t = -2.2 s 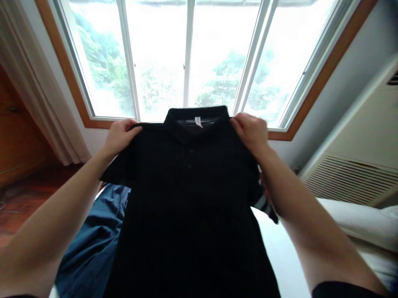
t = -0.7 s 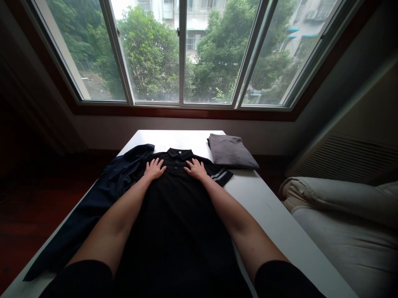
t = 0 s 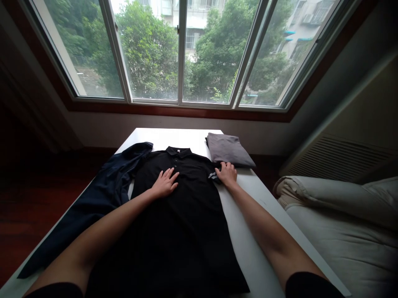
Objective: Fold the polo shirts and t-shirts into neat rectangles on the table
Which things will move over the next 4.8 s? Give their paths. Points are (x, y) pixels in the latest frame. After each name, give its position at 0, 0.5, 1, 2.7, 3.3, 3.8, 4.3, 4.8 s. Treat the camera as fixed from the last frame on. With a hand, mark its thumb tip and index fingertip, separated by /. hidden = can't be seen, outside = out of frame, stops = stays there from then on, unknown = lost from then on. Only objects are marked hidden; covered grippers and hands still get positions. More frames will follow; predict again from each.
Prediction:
black polo shirt: (176, 217) (179, 212) (182, 203) hidden (177, 202) (179, 212) stops
left hand: (178, 183)/(179, 173) (179, 173)/(180, 164) (186, 163)/(182, 156) (226, 223)/(233, 207) (227, 244)/(233, 221) (202, 196)/(206, 189) (140, 160)/(137, 159) (136, 149)/(135, 153)
right hand: (217, 167)/(221, 165) (214, 161)/(213, 159) (218, 157)/(217, 153) unknown

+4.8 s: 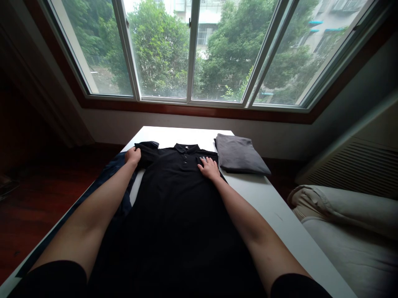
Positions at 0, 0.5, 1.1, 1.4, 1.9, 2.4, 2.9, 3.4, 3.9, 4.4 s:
left hand: (140, 150)/(139, 153) (171, 157)/(170, 157) (167, 160)/(162, 155) (167, 159)/(164, 156) (179, 164)/(174, 157) (176, 161)/(171, 155) (176, 160)/(170, 154) (176, 161)/(173, 155) (179, 173)/(178, 164) (182, 219)/(189, 200)
right hand: (199, 165)/(202, 159) (199, 165)/(202, 159) (199, 165)/(202, 159) (198, 165)/(202, 159) (196, 166)/(200, 159) (199, 164)/(202, 158) (202, 162)/(203, 157) (201, 159)/(202, 155) (198, 169)/(199, 162) (206, 182)/(206, 173)

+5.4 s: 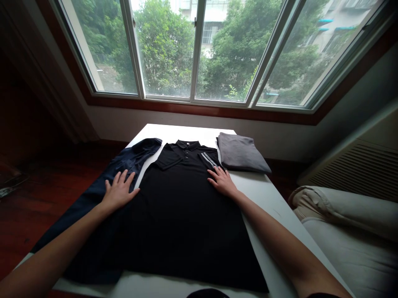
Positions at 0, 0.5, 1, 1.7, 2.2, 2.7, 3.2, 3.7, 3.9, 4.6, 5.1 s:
black polo shirt: (184, 215) (184, 215) (184, 215) (184, 215) (184, 215) (184, 215) (184, 215) (187, 203) (185, 204) (177, 204) (173, 205)
navy blue shirt: (99, 203) (106, 204) (105, 203) (110, 205) (107, 202) (95, 198) stops
left hand: (138, 187)/(136, 173) (120, 174)/(124, 165) (114, 169)/(118, 166) (135, 159)/(133, 159) (118, 156)/(113, 155) (129, 174)/(127, 164) (246, 273)/(253, 253) (251, 278)/(254, 267) (241, 272)/(245, 261) (206, 263)/(219, 250) (183, 265)/(198, 266)
right hand: (209, 179)/(208, 171) (209, 179)/(209, 171) (209, 179)/(209, 171) (210, 179)/(209, 171) (210, 179)/(209, 171) (210, 173)/(210, 165) (212, 155)/(214, 150) (207, 153)/(214, 148) (211, 152)/(216, 146) (205, 149)/(206, 145) (193, 144)/(191, 140)

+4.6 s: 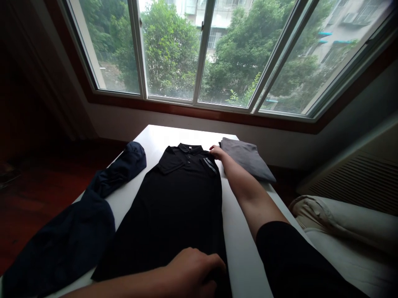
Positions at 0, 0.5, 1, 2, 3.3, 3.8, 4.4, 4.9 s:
black polo shirt: (179, 214) (175, 215) (174, 213) (181, 217) (187, 208) (194, 205) (194, 206) (194, 211)
left hand: (213, 288)/(226, 271) (187, 291)/(203, 292) (207, 282)/(217, 248) (152, 196)/(152, 183) (168, 230)/(179, 225) (187, 247)/(197, 244) (196, 253)/(203, 236) (196, 269)/(210, 248)
right hand: (208, 155)/(209, 150) (196, 149)/(194, 144) (188, 162)/(190, 158) (194, 162)/(196, 156) (178, 149)/(177, 146) unknown

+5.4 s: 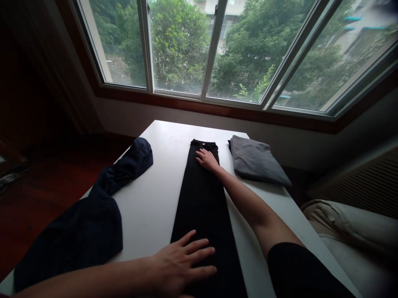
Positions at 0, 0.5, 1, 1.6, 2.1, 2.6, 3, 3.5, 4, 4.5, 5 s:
black polo shirt: (203, 212) (203, 212) (203, 217) (208, 219) outside (205, 208) (215, 214) (211, 217) (213, 218) (219, 212) outside
left hand: outside/(220, 270) (185, 291)/(211, 277) (177, 271)/(198, 269) (190, 281)/(210, 281) unknown
right hand: (198, 157)/(197, 151) (235, 233)/(223, 224) (236, 278)/(219, 272) (241, 290)/(222, 272) unknown

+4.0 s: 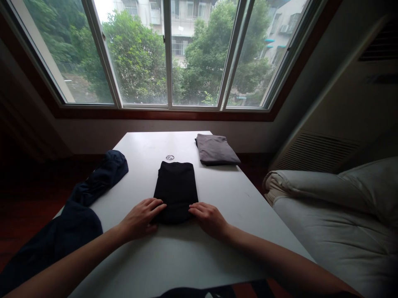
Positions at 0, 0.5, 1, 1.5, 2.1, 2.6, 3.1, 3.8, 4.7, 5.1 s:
black polo shirt: (176, 193) (177, 186) (198, 195) (218, 131) (219, 148) stops
navy blue shirt: (75, 214) (75, 214) (75, 214) (75, 214) (75, 214) (75, 214) (93, 202) hidden (168, 213) (165, 210)
left hand: (157, 221)/(169, 208) (156, 209)/(165, 204) (172, 162)/(170, 158) (208, 102)/(207, 102) (209, 167)/(210, 170) (133, 160)/(133, 156) (116, 183)/(108, 173) unknown
right hand: (196, 214)/(188, 212) (196, 203)/(191, 201) (237, 172)/(232, 172) (240, 107)/(240, 106) (231, 158)/(230, 160) (216, 161)/(217, 153) (217, 158)/(216, 154) (215, 162)/(212, 160) (187, 174)/(191, 180) (199, 168)/(201, 173)

